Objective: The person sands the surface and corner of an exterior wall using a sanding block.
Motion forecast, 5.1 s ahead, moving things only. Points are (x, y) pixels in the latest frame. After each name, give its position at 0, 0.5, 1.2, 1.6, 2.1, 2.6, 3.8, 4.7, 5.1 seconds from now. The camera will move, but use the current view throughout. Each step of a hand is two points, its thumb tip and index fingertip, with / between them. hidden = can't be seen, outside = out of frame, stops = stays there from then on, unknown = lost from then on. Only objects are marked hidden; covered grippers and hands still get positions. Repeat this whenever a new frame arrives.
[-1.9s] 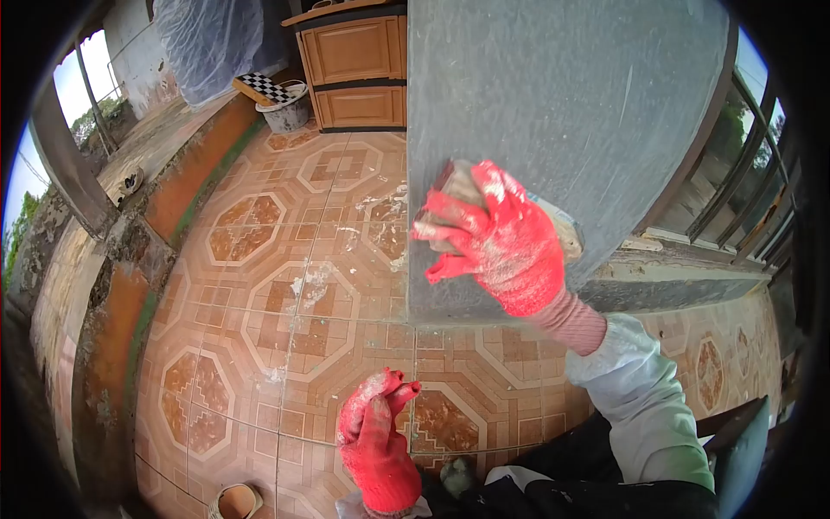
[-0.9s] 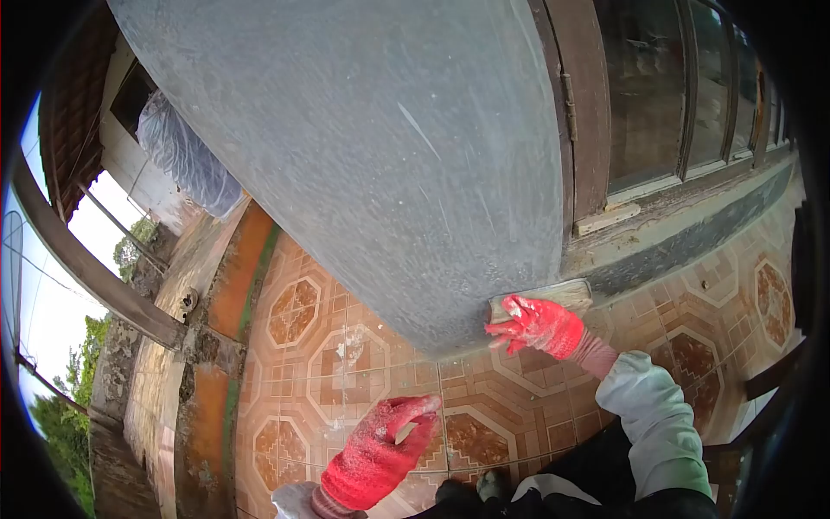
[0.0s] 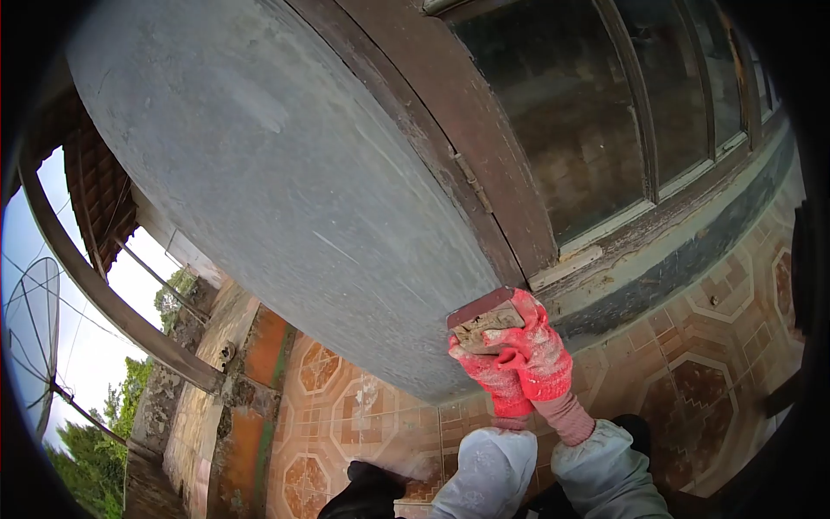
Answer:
wooden sanding block: (486, 324) (484, 319) (472, 278) (496, 342) (493, 352) (471, 335) (435, 250) (442, 330) (502, 346)
left hand: (460, 345)/(462, 320) (463, 345)/(466, 319) (504, 286)/(436, 276) (519, 345)/(480, 343) (507, 352)/(454, 346) (502, 332)/(443, 329) (475, 259)/(429, 250) (472, 326)/(419, 328) (528, 340)/(493, 341)
right hand: (503, 358)/(500, 341) (530, 351)/(526, 333) (595, 300)/(561, 294) (594, 308)/(562, 303) (583, 315)/(556, 307) (557, 324)/(556, 313) (527, 342)/(521, 319) (535, 340)/(523, 323) (564, 323)/(562, 300)

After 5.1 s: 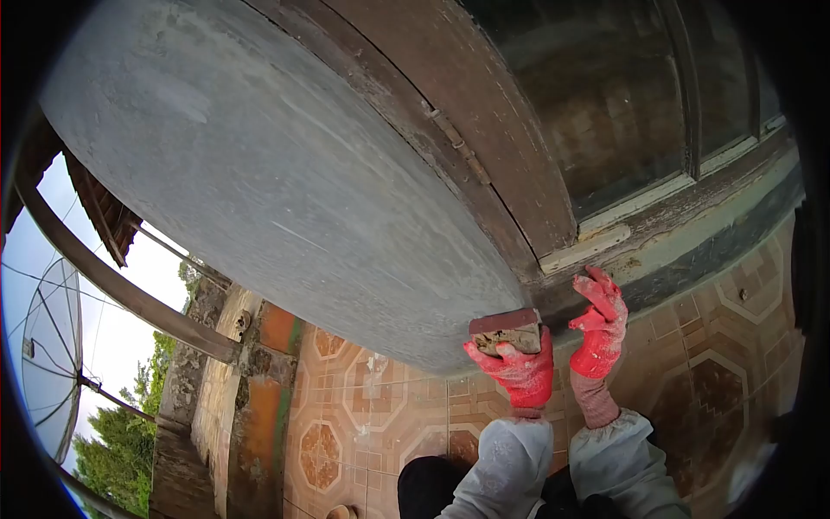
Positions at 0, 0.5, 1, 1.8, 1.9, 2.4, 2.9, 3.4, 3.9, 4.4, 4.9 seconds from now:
wooden sanding block: (507, 333) (513, 341) (510, 337) (477, 308) (451, 265) (405, 240) (395, 227) (455, 291) (497, 331) (479, 327) (471, 337)
left hand: (539, 326)/(495, 330) (536, 334)/(491, 348) (532, 328)/(485, 353) (510, 302)/(438, 324) (493, 272)/(404, 289) (449, 253)/(349, 257) (448, 241)/(323, 240) (495, 288)/(410, 305) (517, 320)/(452, 349) (495, 313)/(446, 341) (484, 324)/(425, 344)
right hand: (578, 316)/(578, 290) (602, 298)/(600, 269) (601, 296)/(600, 266) (597, 296)/(596, 272) (594, 293)/(594, 268) (530, 345)/(536, 298) (538, 336)/(542, 299) (575, 317)/(567, 289) (576, 318)/(572, 287) (573, 313)/(565, 290) (571, 317)/(563, 289)

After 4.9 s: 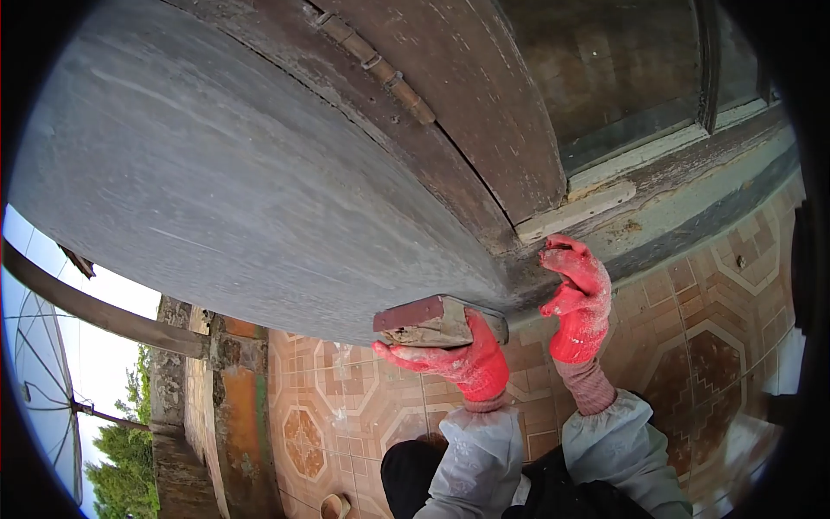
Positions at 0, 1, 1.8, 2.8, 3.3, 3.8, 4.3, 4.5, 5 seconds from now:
wooden sanding block: (434, 323) (405, 328) (417, 346) (385, 354) (367, 351) (339, 348) (296, 341) (197, 307) (200, 307)
left hand: (450, 304)/(378, 339) (445, 308)/(359, 340) (444, 333)/(395, 360) (389, 346)/(344, 364) (373, 349)/(326, 361) (353, 344)/(297, 357) (293, 328)/(241, 346) (202, 293)/(151, 315) (191, 290)/(142, 315)
right hand: (560, 298)/(549, 262) (538, 297)/(534, 259) (530, 299)/(535, 258) (464, 333)/(521, 254) (467, 332)/(515, 258) (465, 323)/(530, 255) (458, 330)/(519, 255) (458, 327)/(515, 255) (466, 325)/(504, 252)

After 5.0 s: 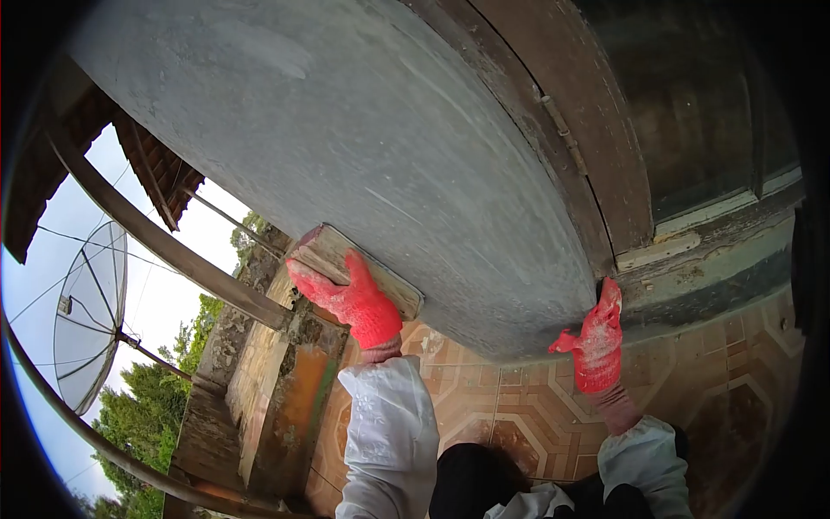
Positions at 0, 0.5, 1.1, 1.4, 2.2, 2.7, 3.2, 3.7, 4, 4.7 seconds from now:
wooden sanding block: (353, 269) (387, 249) (451, 275) (479, 293) (370, 285) (438, 292) (460, 253) (523, 239) (552, 327) (569, 322)
left hand: (350, 252)/(289, 262) (401, 244)/(323, 242) (492, 272)/(408, 273) (500, 326)/(446, 297) (504, 420)/(489, 402) (499, 410)/(503, 404) (506, 403)/(509, 420) (499, 404)/(502, 419) (495, 403)/(502, 418) (501, 404)/(507, 408)
right hand: (565, 329)/(602, 277) (564, 337)/(602, 278) (552, 348)/(599, 305) (501, 336)/(521, 302) (386, 302)/(365, 269) (453, 313)/(436, 286) (474, 295)/(473, 263) (534, 269)/(541, 244) (556, 330)/(579, 314) (565, 332)/(586, 320)

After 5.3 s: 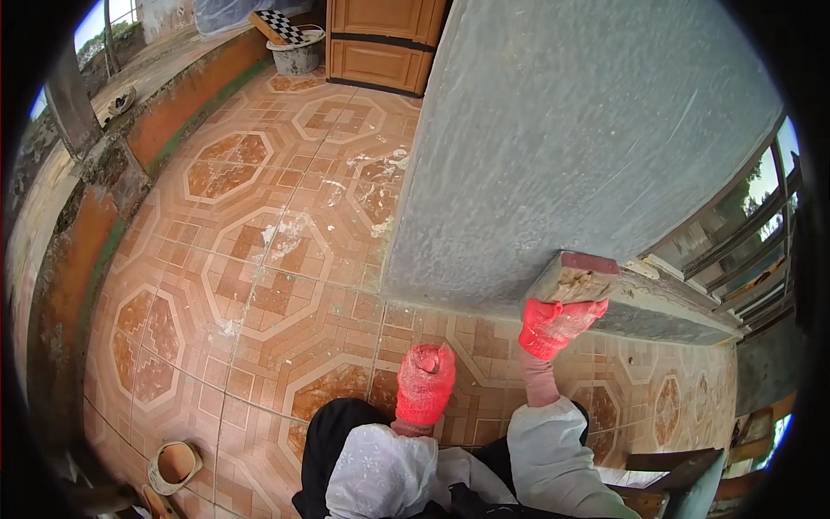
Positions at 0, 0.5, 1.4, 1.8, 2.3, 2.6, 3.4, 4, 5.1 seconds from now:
wooden sanding block: (572, 282) (559, 299) (546, 286) (497, 290) (475, 274) (458, 250) (375, 176) (368, 187) (578, 154)
left hand: (443, 349)/(446, 355) (447, 352)/(448, 358) (442, 350)/(443, 353) (438, 351)/(439, 354) (425, 344)/(429, 345) (404, 338)/(412, 341) (387, 337)/(402, 351) (380, 340)/(394, 357) (402, 349)/(416, 372)
right hand: (531, 300)/(574, 293) (532, 307)/(575, 311) (514, 313)/(529, 305) (481, 298)/(506, 289) (462, 276)/(503, 270) (432, 256)/(492, 245) (357, 223)/(374, 162) (343, 223)/(357, 159) (561, 197)/(631, 147)

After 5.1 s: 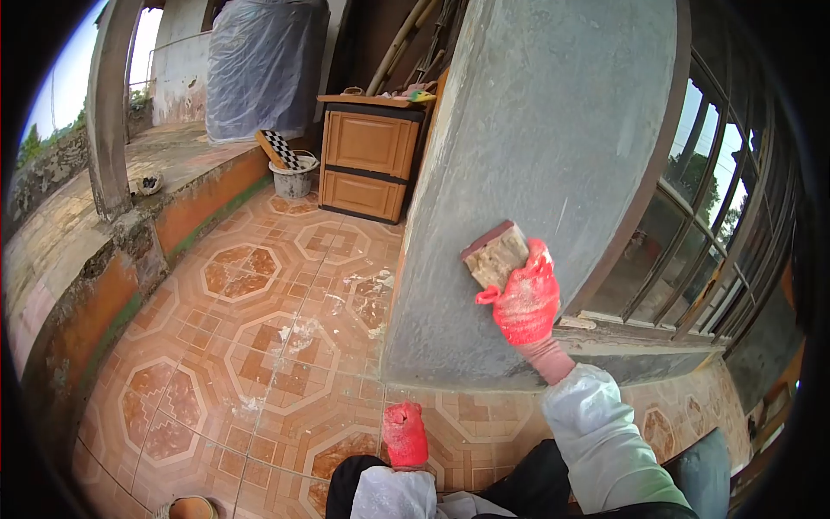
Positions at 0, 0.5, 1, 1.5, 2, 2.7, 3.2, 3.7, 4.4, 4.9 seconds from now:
wooden sanding block: (498, 258) (580, 278) (571, 300) (569, 280) (585, 267) (540, 318) (548, 321) (541, 332) (567, 280) (574, 281)
left hand: (408, 402)/(419, 419) (448, 410)/(456, 418) (492, 411)/(492, 414) (553, 341)/(535, 317) (581, 284)/(585, 256) (536, 327)/(544, 309) (542, 326)/(558, 308) (540, 339)/(544, 315) (559, 294)/(575, 264) (562, 295)/(586, 264)
right hand: (492, 283)/(526, 247) (561, 294)/(607, 278) (550, 313)/(589, 303) (568, 306)/(576, 299) (577, 337)/(569, 325) (590, 350)/(589, 337) (587, 353)/(587, 342) (592, 351)/(590, 339) (568, 348)/(560, 334) (563, 351)/(556, 342)

